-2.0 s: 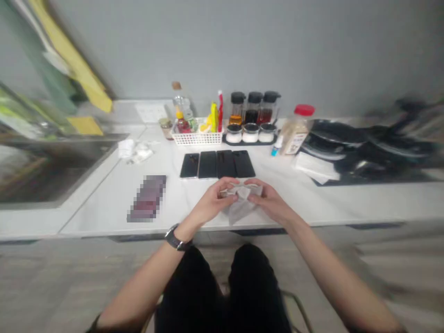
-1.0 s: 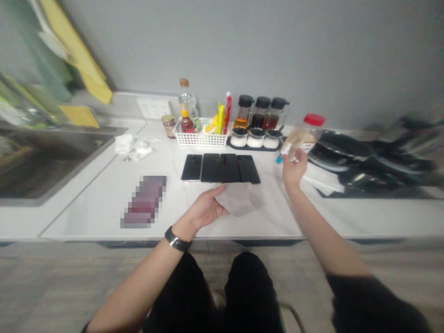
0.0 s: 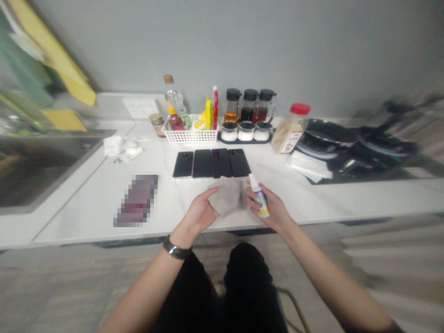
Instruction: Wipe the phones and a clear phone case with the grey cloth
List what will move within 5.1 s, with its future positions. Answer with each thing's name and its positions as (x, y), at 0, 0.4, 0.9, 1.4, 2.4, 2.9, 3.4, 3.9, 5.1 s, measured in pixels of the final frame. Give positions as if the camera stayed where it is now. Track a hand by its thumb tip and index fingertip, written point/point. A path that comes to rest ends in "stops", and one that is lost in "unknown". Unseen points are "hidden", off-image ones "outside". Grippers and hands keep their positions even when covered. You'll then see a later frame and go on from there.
grey cleaning cloth: (228, 196) (226, 196) (224, 196) (223, 200) (225, 203) (227, 200) (227, 203) (221, 203) (228, 197)
small white and blue spray bottle: (259, 197) (256, 191) (250, 193) (249, 202) (248, 195) (252, 189) (273, 147) stops
left hand: (220, 189)/(229, 183) (214, 189)/(224, 185) (212, 189)/(223, 185) (210, 191)/(222, 186) (213, 193)/(225, 188) (212, 194)/(222, 189) (214, 195)/(224, 190) (209, 196)/(219, 191) (197, 166)/(182, 164)
right hand: (257, 185)/(248, 184) (260, 181)/(246, 174) (246, 186)/(240, 173) (248, 185)/(240, 181) (240, 193)/(232, 184) (246, 192)/(239, 179) (267, 145)/(271, 141) (242, 172)/(240, 165) (237, 184)/(238, 181)

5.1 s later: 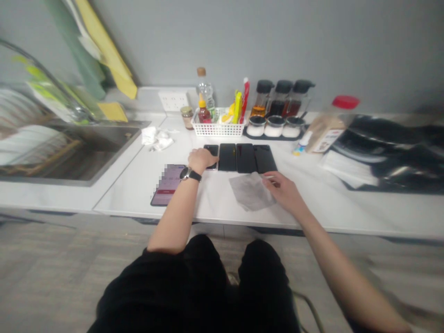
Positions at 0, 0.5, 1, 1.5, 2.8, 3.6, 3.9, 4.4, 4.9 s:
black smartphone with silver edge: (211, 154) (206, 153) (237, 172) (235, 167) (234, 167) (233, 166) (232, 167) (233, 167) (236, 173)
clear phone case: (211, 154) (206, 153) (237, 172) (235, 167) (234, 167) (233, 166) (232, 167) (233, 167) (236, 173)
left hand: (221, 158)/(206, 156) (216, 161)/(198, 151) (238, 186)/(234, 160) (234, 179)/(234, 155) (232, 179)/(234, 156) (232, 180)/(233, 154) (231, 181)/(233, 156) (232, 182)/(234, 156) (233, 184)/(238, 161)
right hand: (263, 180)/(262, 177) (272, 174)/(271, 169) (251, 161)/(242, 154) (248, 174)/(238, 159) (246, 174)/(237, 162) (248, 171)/(239, 161) (246, 175)/(237, 162) (251, 171)/(239, 162) (247, 159)/(241, 162)

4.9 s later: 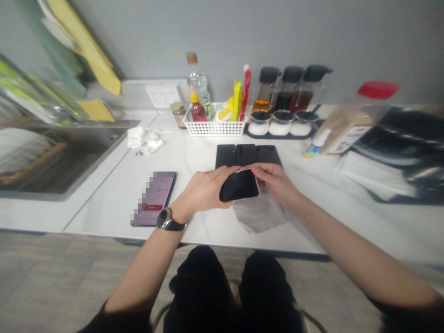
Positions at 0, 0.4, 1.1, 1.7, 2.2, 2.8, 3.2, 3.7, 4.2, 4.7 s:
black smartphone with silver edge: (237, 187) (238, 186) (238, 195) (240, 202) (241, 205) (242, 207) (241, 206) (240, 205) (239, 199) (240, 200)
clear phone case: (237, 187) (238, 186) (238, 195) (240, 202) (241, 205) (242, 207) (241, 206) (240, 205) (239, 199) (240, 200)
left hand: (233, 197)/(239, 169) (231, 194)/(239, 168) (234, 206)/(244, 179) (235, 214)/(248, 187) (238, 216)/(251, 189) (238, 217)/(251, 192) (238, 218)/(251, 189) (238, 216)/(251, 187) (236, 210)/(245, 182) (236, 211)/(246, 182)
right hand: (249, 168)/(242, 170) (251, 166)/(244, 170) (253, 184)/(243, 183) (255, 199)/(243, 196) (259, 201)/(244, 198) (262, 203)/(246, 199) (261, 200)/(248, 196) (260, 192)/(250, 194) (251, 180)/(252, 192) (254, 176)/(251, 189)

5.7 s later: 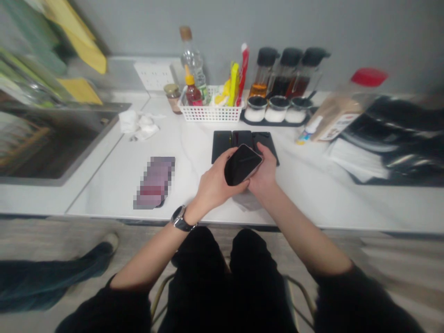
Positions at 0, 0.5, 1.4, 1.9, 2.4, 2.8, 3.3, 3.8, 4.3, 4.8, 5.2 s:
grey cleaning cloth: (250, 198) (250, 198) (250, 198) (250, 198) (250, 198) (250, 198) (250, 198) (250, 198) (270, 185) (236, 167) (233, 169)
black smartphone with silver edge: (241, 166) (238, 162) (197, 159) (198, 162) (197, 160) (199, 161) (199, 160) (192, 168) stops
clear phone case: (241, 166) (241, 166) (226, 174) (233, 176) (238, 179) (237, 180) (237, 179) (220, 176) (240, 162) (243, 161) (239, 161)
left hand: (247, 183)/(238, 150) (250, 171)/(234, 157) (202, 143)/(201, 145) (210, 163)/(196, 159) (208, 162)/(189, 162) (208, 162)/(190, 162) (210, 158)/(191, 156) (220, 167)/(214, 163) (239, 155)/(242, 152) (231, 148)/(249, 147) (228, 147)/(244, 144)
right hand: (256, 139)/(246, 148) (251, 135)/(247, 150) (239, 162)/(239, 150) (244, 159)/(240, 145) (244, 161)/(237, 148) (243, 161)/(236, 148) (243, 160)/(235, 148) (268, 171)/(267, 164) (279, 164)/(277, 168) (232, 196)/(225, 174) (223, 214)/(223, 175)

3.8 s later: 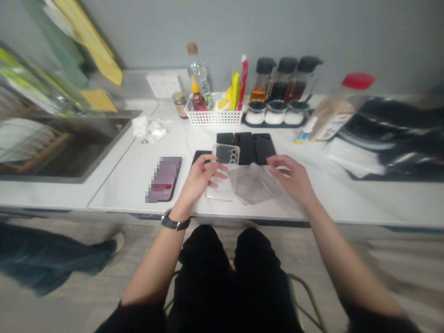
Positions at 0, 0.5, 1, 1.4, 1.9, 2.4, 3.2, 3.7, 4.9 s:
grey cleaning cloth: (253, 184) (266, 174) (237, 162) (235, 164) (246, 148) (248, 145) (239, 165) (241, 160) (237, 166)
clear phone case: (223, 172) (241, 159) (244, 158) (240, 159) (240, 170) (241, 173) (240, 157) (243, 156) (237, 158)
left hand: (223, 163)/(217, 160) (240, 153)/(243, 151) (233, 147)/(249, 146) (230, 146)/(244, 143) (234, 148)/(251, 147) (237, 151)/(253, 152) (232, 145)/(243, 139) (235, 146)/(245, 139) (228, 146)/(234, 138)
right hand: (267, 166)/(266, 161) (276, 159)/(275, 164) (234, 190)/(228, 171) (226, 207)/(226, 171) (226, 195)/(233, 159) (226, 185)/(236, 154) (220, 206)/(232, 170) (216, 196)/(232, 162) (220, 199)/(232, 168)

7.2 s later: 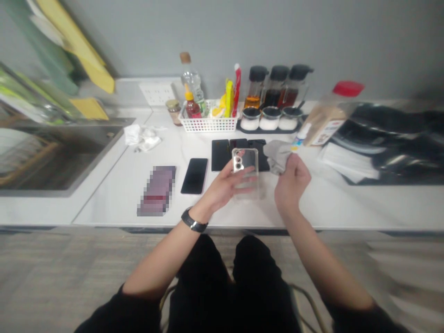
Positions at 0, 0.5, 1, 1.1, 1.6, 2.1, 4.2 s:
grey cleaning cloth: (277, 155) (242, 183) (236, 182) (245, 171) (239, 171) (238, 177) hidden
clear phone case: (246, 172) (234, 160) (237, 163) (237, 165) (233, 166) (234, 163) hidden
left hand: (247, 171)/(242, 152) (226, 154)/(232, 143) (227, 159)/(235, 150) (232, 163)/(247, 156) (230, 165)/(247, 162) (229, 163)/(240, 158) (234, 168)/(254, 167)
right hand: (292, 154)/(274, 161) (229, 216)/(231, 180) (220, 221)/(234, 173) (218, 210)/(242, 161) (217, 215)/(234, 166) (217, 226)/(233, 173) unknown

